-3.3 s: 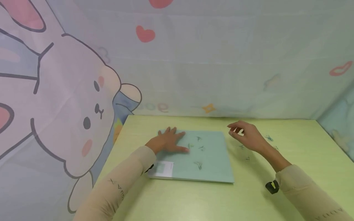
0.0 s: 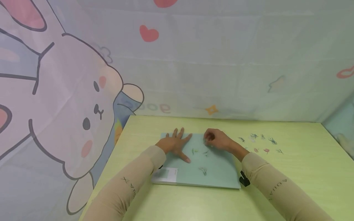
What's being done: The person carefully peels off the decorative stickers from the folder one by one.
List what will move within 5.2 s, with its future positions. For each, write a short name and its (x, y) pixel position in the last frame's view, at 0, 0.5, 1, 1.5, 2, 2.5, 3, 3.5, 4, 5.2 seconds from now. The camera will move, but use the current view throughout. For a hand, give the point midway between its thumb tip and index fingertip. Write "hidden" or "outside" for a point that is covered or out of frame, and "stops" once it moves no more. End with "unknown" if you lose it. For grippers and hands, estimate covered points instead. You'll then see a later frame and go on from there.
light blue folder: (197, 160) (197, 160) (197, 160) (197, 160) (197, 159) (195, 158) (193, 156) (191, 154) stops
blue-green plant sticker: (205, 142) (205, 141) (203, 139) (206, 137) (227, 135) (247, 140) (258, 151) (259, 158) stops
right hand: (202, 139) (203, 138) (200, 136) (204, 134) (224, 131) (244, 137) (253, 148) (253, 155) (252, 154) (251, 151)

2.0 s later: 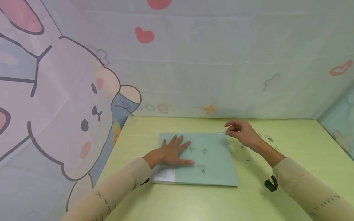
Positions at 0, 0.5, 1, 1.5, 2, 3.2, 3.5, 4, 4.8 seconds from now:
light blue folder: (195, 158) (194, 158) (191, 155) (189, 153) stops
blue-green plant sticker: (224, 133) (244, 138) (255, 148) (256, 156) stops
right hand: (222, 129) (241, 135) (250, 146) (250, 152) (249, 152) (249, 148) (244, 144) (228, 140) (210, 143)

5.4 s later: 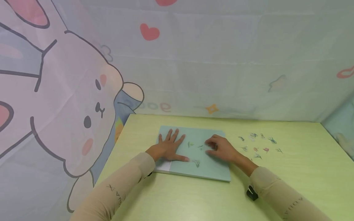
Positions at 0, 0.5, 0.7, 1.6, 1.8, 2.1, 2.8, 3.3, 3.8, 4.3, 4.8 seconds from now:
pale flower sticker with green leaves: (201, 147) (201, 147) (201, 146) (202, 147) (203, 148) (203, 148) (206, 145) (206, 145) (206, 145) (208, 142) (210, 143)

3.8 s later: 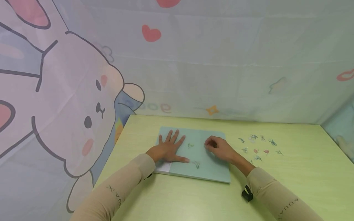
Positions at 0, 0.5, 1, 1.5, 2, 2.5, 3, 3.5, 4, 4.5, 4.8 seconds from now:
pale flower sticker with green leaves: (206, 146) (208, 143) (210, 145) (223, 139) (240, 139) (254, 144) (267, 153) (269, 159) stops
right hand: (203, 144) (205, 141) (208, 141) (219, 137) (236, 136) (249, 140) (262, 149) (265, 153) (265, 154) (265, 152) (265, 150)

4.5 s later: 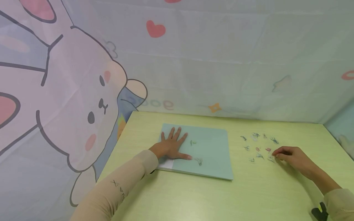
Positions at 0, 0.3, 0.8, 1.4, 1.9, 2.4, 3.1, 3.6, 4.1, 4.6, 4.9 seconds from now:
right hand: (266, 151) (267, 149) (253, 140) (225, 130) (212, 133) (198, 136) (191, 139) stops

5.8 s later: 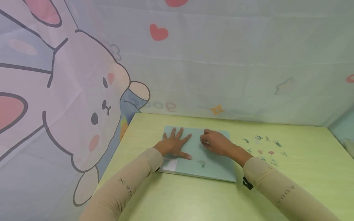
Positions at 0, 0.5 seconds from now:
right hand: (200, 143) (207, 138)

